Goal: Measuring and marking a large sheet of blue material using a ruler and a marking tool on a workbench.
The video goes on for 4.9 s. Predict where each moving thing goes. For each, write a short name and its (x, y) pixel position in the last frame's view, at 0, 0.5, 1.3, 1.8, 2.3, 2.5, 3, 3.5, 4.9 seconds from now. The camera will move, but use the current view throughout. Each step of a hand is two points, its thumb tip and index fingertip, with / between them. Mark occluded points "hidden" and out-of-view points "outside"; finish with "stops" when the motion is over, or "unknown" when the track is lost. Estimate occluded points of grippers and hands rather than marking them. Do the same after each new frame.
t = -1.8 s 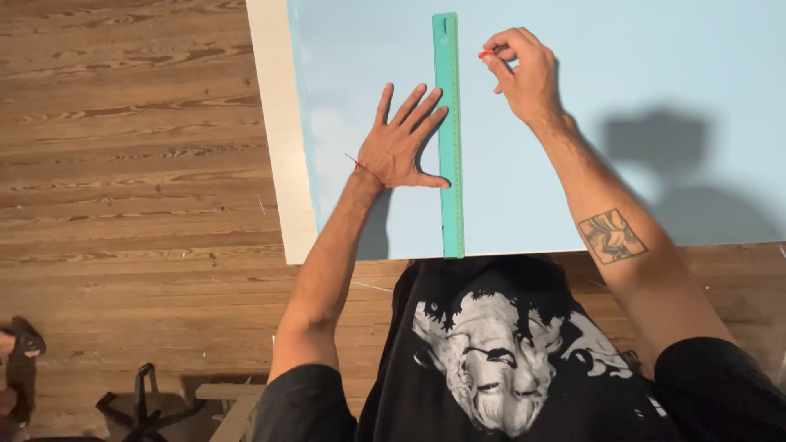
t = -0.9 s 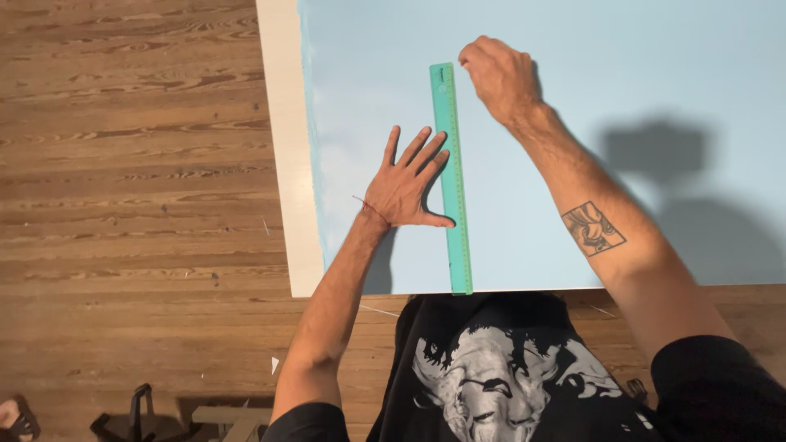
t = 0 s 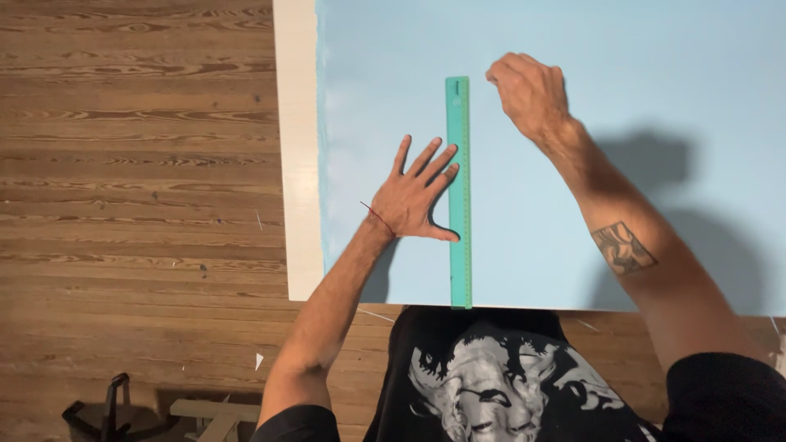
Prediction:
green plastic ruler: (459, 193) (459, 193) (459, 193) (460, 191) (450, 202) (411, 201) (340, 181) (345, 187) (344, 193)
small red marking chalk: (489, 79) (482, 77) (526, 211) (547, 259) (488, 270) (437, 264) (381, 252) (410, 255) (418, 253)
left hand: (461, 245)/(455, 165) (462, 245)/(457, 165) (464, 241)/(460, 163) (486, 285)/(489, 240) (444, 309)/(453, 292) (413, 316)/(419, 299) (348, 309)/(347, 288) (358, 214)/(347, 148) (351, 245)/(344, 163)
right hand: (504, 75)/(491, 78) (504, 75)/(488, 84) (521, 211)/(528, 220) (546, 261)/(542, 256) (486, 274)/(484, 268) (438, 270)/(435, 265) (381, 256)/(379, 249) (410, 254)/(415, 254) (416, 253)/(421, 251)

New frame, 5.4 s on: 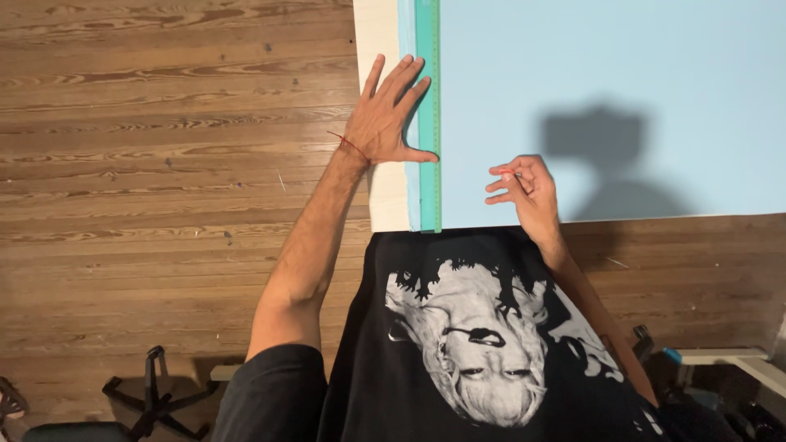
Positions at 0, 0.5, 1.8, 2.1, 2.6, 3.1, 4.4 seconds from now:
green plastic ruler: (430, 110) (429, 105) (425, 111) (425, 111) (425, 111) (425, 111) (354, 191)
small red marking chalk: (506, 173) (509, 148) outside outside outside outside (502, 254)
left hand: (440, 166)/(431, 76) (442, 164)/(429, 78) (437, 165)/(419, 87) (438, 158)/(417, 86) (439, 159)/(418, 88) (440, 160)/(417, 89) (336, 188)/(321, 164)
right hand: (504, 173)/(508, 172) (505, 147)/(508, 146) outside outside outside outside (501, 259)/(504, 251)

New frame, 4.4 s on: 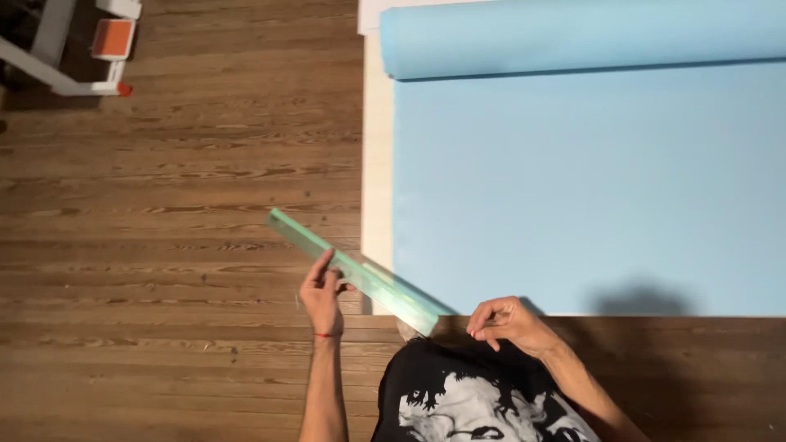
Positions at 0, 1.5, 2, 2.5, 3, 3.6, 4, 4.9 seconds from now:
green plastic ruler: (352, 271) (773, 188) outside outside outside outside outside outside
small red marking chalk: (474, 333) outside outside outside outside outside outside outside
left hand: (339, 270)/(330, 251) (738, 215)/(717, 193) (783, 187)/(753, 165) outside outside outside/(778, 144) outside/(778, 141) outside/(783, 139)
right hand: (474, 338)/(475, 330) outside outside outside outside outside outside outside

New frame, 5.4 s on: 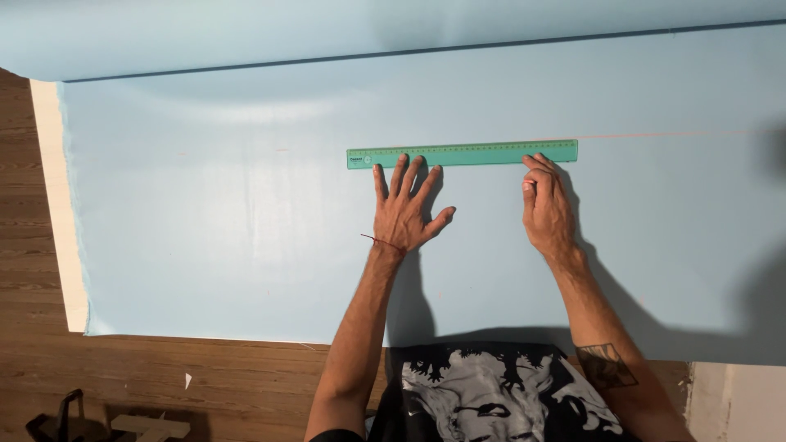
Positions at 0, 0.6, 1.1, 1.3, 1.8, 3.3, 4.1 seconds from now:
green plastic ruler: (462, 155) (459, 155) (460, 154) (460, 154) (457, 158) (459, 161) (354, 204)
small red marking chalk: (529, 183) (529, 182) (528, 181) (522, 177) (404, 145) (613, 124) (478, 223)
left hand: (455, 208)/(440, 167) (454, 208)/(442, 167) (454, 208)/(442, 167) (454, 208)/(441, 167) (455, 211)/(442, 171) (455, 211)/(441, 168) (365, 245)/(347, 204)
right hand: (526, 182)/(526, 181) (525, 182)/(525, 182) (525, 181)/(525, 180) (519, 177)/(520, 174) (404, 143)/(399, 142) (619, 122)/(609, 118) (476, 224)/(476, 222)

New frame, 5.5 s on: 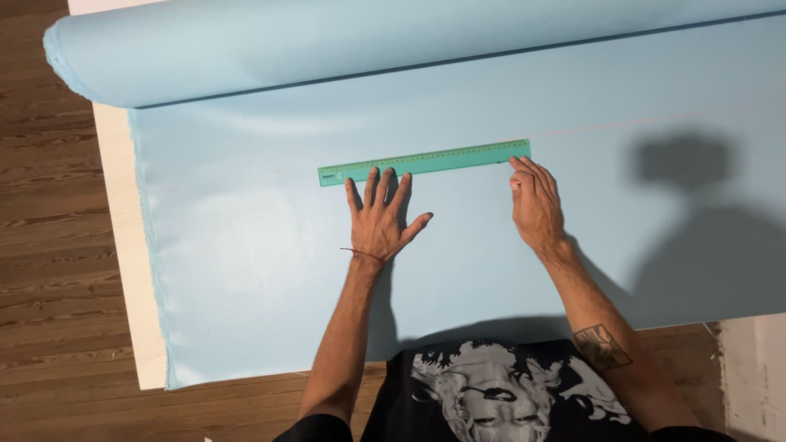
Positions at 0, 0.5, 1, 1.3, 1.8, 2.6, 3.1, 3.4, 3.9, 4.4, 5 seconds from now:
green plastic ruler: (424, 162) (425, 162) (424, 161) (422, 162) (422, 163) (422, 161) (419, 200) (392, 227) (317, 208) (310, 182) (310, 178)
small red marking chalk: (516, 183) (515, 183) (511, 180) (429, 158) (384, 157) (585, 126) (549, 209) (502, 216) (424, 216) (413, 196) (413, 195)
left hand: (431, 215)/(409, 175) (431, 215)/(409, 176) (431, 214)/(408, 175) (430, 214)/(409, 175) (430, 215)/(409, 176) (431, 216)/(406, 174) (430, 251)/(404, 212) (403, 279)/(376, 240) (315, 264)/(297, 221) (307, 237)/(291, 197) (311, 233)/(289, 191)
right hand: (511, 182)/(513, 183) (511, 181)/(512, 182) (510, 179)/(511, 180) (426, 161)/(424, 157) (385, 156)/(388, 158) (600, 117)/(583, 126) (546, 212)/(546, 209) (499, 221)/(500, 221) (424, 220)/(424, 217) (412, 201)/(410, 200) (414, 197)/(411, 198)

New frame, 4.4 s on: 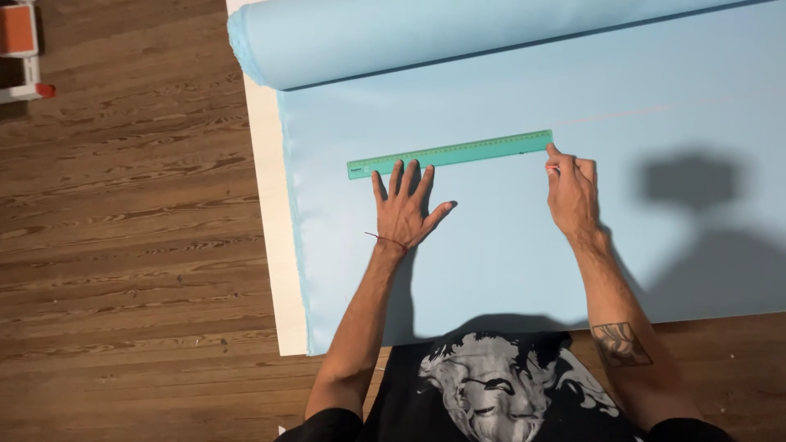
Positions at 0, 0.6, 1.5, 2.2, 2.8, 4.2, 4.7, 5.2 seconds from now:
green plastic ruler: (450, 153) (450, 149) (449, 149) (448, 147) (448, 149) (402, 181) (380, 167) (377, 162)
small red marking chalk: (553, 166) (554, 164) (555, 165) (555, 159) (417, 144) (507, 184) (455, 175) (457, 169)
left hand: (451, 205)/(433, 167) (455, 201)/(434, 161) (457, 202)/(434, 161) (456, 201)/(434, 160) (455, 202)/(434, 161) (405, 232)/(386, 192) (383, 217)/(364, 177) (384, 217)/(362, 173)
right hand: (550, 171)/(551, 169) (554, 167)/(553, 168) (553, 166)/(553, 168) (550, 159)/(550, 159) (417, 145)/(416, 144) (508, 186)/(505, 184) (456, 179)/(456, 178) (457, 175)/(457, 173)

